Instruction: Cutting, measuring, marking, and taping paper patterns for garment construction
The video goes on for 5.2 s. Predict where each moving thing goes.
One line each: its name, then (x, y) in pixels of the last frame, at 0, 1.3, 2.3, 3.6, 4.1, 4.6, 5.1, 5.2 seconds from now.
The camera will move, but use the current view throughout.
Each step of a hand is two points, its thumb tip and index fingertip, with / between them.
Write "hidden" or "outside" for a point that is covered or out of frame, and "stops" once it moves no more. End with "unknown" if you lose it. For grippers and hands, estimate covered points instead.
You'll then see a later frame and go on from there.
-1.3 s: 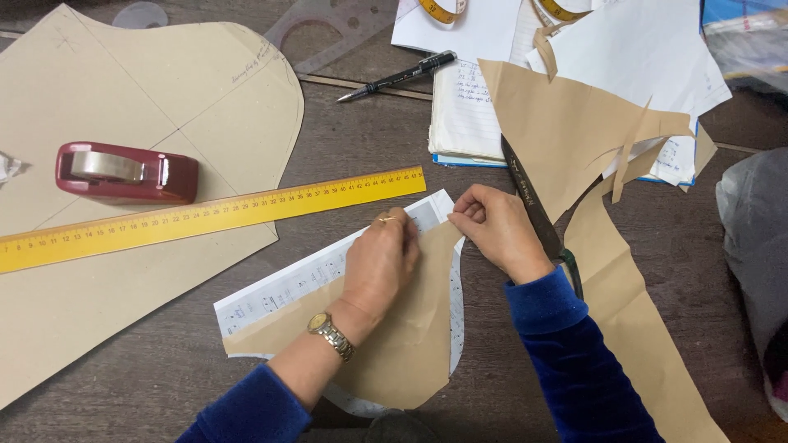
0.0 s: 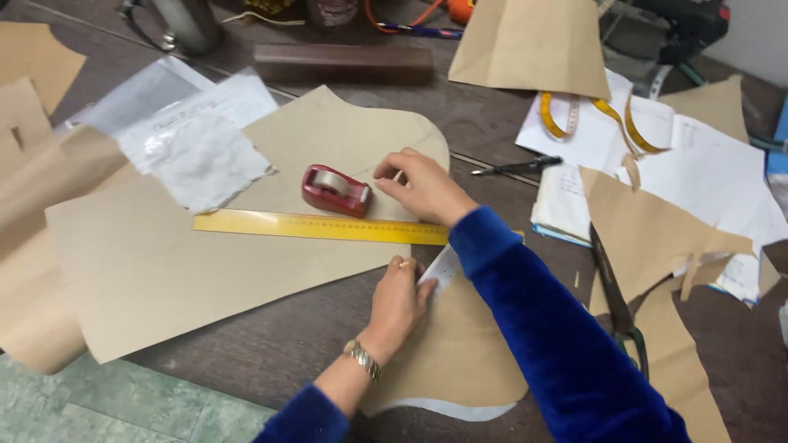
brown sleeve-cap pattern with white paper border: (456, 338) (465, 342) (465, 342) (467, 341) (466, 342) (464, 343) (468, 355) (468, 353)
left hand: (433, 282)/(420, 276) (412, 268)/(398, 205) (514, 285)/(511, 284) (502, 292)/(505, 279) (499, 291)/(501, 283) (465, 284)/(477, 276) (480, 273)/(483, 272) (474, 280)/(473, 270)
right hand: (381, 181)/(376, 176) (459, 260)/(465, 259) (539, 315)/(540, 310) (535, 312)/(547, 309) (532, 315)/(543, 312) (544, 323)/(552, 325) (601, 316)/(602, 317) (595, 299)/(597, 300)

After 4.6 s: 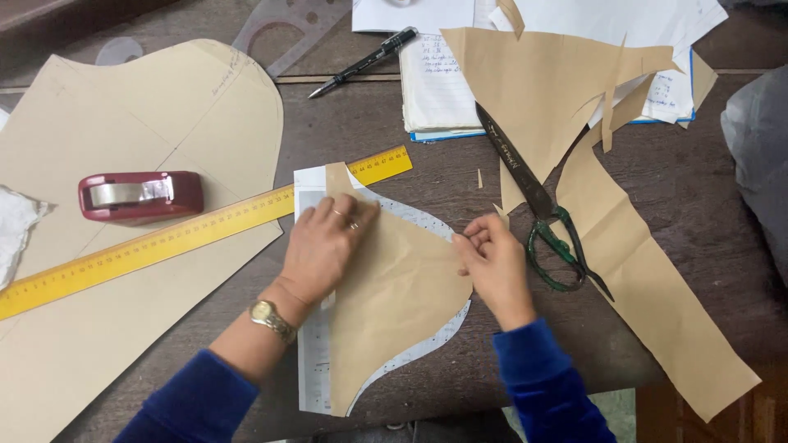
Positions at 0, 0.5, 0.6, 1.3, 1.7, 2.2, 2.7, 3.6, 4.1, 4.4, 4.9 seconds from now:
brown sleeve-cap pattern with white paper border: (384, 289) (391, 301) (391, 298) (360, 284) (360, 284) (360, 284) (360, 284) (360, 284) (374, 287) stops
strip of clear tape: hidden hidden hidden hidden (263, 173) (247, 162) (307, 181) (392, 208) (397, 212) stops
left hand: (355, 231)/(368, 216) (366, 213)/(371, 209) (361, 224)/(358, 211) (167, 219)/(129, 150) (167, 212)/(148, 167) (176, 214)/(108, 154) (380, 283)/(375, 280) (369, 201)/(370, 197) (373, 207)/(372, 183) (376, 210)/(375, 190) (378, 206)/(377, 196)
right hand: (456, 238)/(467, 235) (501, 216)/(505, 214) (485, 201)/(490, 200) (160, 192)/(174, 183) (231, 179)/(255, 175) (248, 159)/(265, 168) (402, 305)/(403, 301) (410, 224)/(411, 212) (413, 224)/(426, 216) (413, 223)/(427, 220) (410, 226)/(423, 224)

